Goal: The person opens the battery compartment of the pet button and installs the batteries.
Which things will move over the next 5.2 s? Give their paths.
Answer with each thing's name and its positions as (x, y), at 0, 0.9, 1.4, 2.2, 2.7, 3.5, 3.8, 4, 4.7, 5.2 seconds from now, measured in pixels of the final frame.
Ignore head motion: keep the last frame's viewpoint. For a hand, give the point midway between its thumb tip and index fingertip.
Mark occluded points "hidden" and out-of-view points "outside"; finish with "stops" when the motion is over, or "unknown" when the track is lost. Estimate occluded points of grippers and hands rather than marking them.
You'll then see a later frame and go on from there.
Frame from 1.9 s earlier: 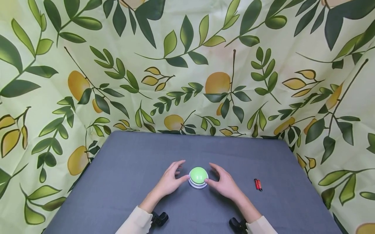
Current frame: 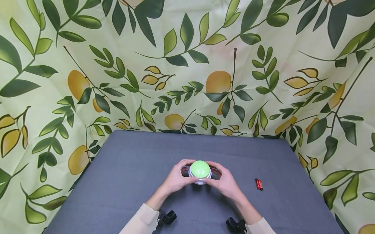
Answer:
left hand: (200, 171) (196, 167) (196, 165) (195, 165) (194, 165) (194, 165) (197, 168) stops

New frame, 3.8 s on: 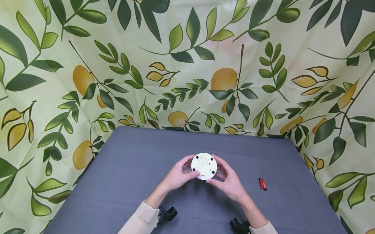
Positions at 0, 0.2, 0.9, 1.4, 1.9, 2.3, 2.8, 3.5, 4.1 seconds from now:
right hand: (212, 170) (213, 169) (211, 171) (209, 170) (207, 174) stops

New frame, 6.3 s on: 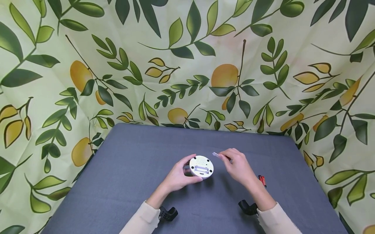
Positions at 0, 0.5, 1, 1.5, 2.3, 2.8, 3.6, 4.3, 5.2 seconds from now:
white battery cover: (217, 155) (220, 155) (219, 160) (220, 162) stops
red and black battery: (264, 181) (264, 181) (264, 181) (264, 181) hidden hidden (263, 180) (263, 179) (255, 167)
right hand: (221, 158) (224, 158) (222, 165) (223, 167) (248, 167) (264, 175) (268, 183) (267, 183) (256, 169)

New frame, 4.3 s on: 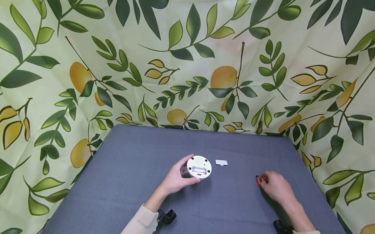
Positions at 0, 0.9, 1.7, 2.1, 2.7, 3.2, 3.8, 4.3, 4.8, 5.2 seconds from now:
red and black battery: (262, 179) (254, 167) (239, 159) (230, 159) (218, 162) (211, 166) (208, 169) (205, 169) stops
right hand: (266, 183) (255, 169) (239, 161) (229, 162) (215, 166) (209, 170) (206, 173) (205, 174) (208, 171) (212, 166)

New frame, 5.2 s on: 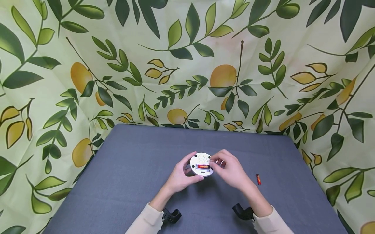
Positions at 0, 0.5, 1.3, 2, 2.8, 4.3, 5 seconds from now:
red and black battery: (258, 179) (258, 179) (258, 179) (258, 179) (258, 179) hidden (255, 171)
right hand: (212, 165) (211, 163) (211, 164) (211, 165) (222, 165) (259, 176) (258, 176)

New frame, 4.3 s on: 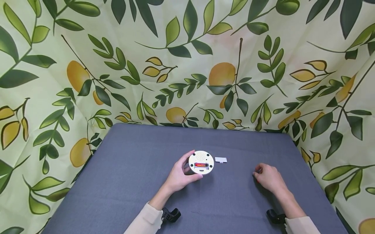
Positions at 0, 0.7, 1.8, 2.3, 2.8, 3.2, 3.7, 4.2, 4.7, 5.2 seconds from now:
red and black battery: hidden (254, 170) (241, 158) (233, 156) (223, 156) (214, 158) (208, 162) (203, 167) hidden hidden
right hand: (258, 174) (257, 174) (242, 161) (233, 159) (222, 160) (212, 162) (206, 166) (201, 169) (200, 171) (199, 173)

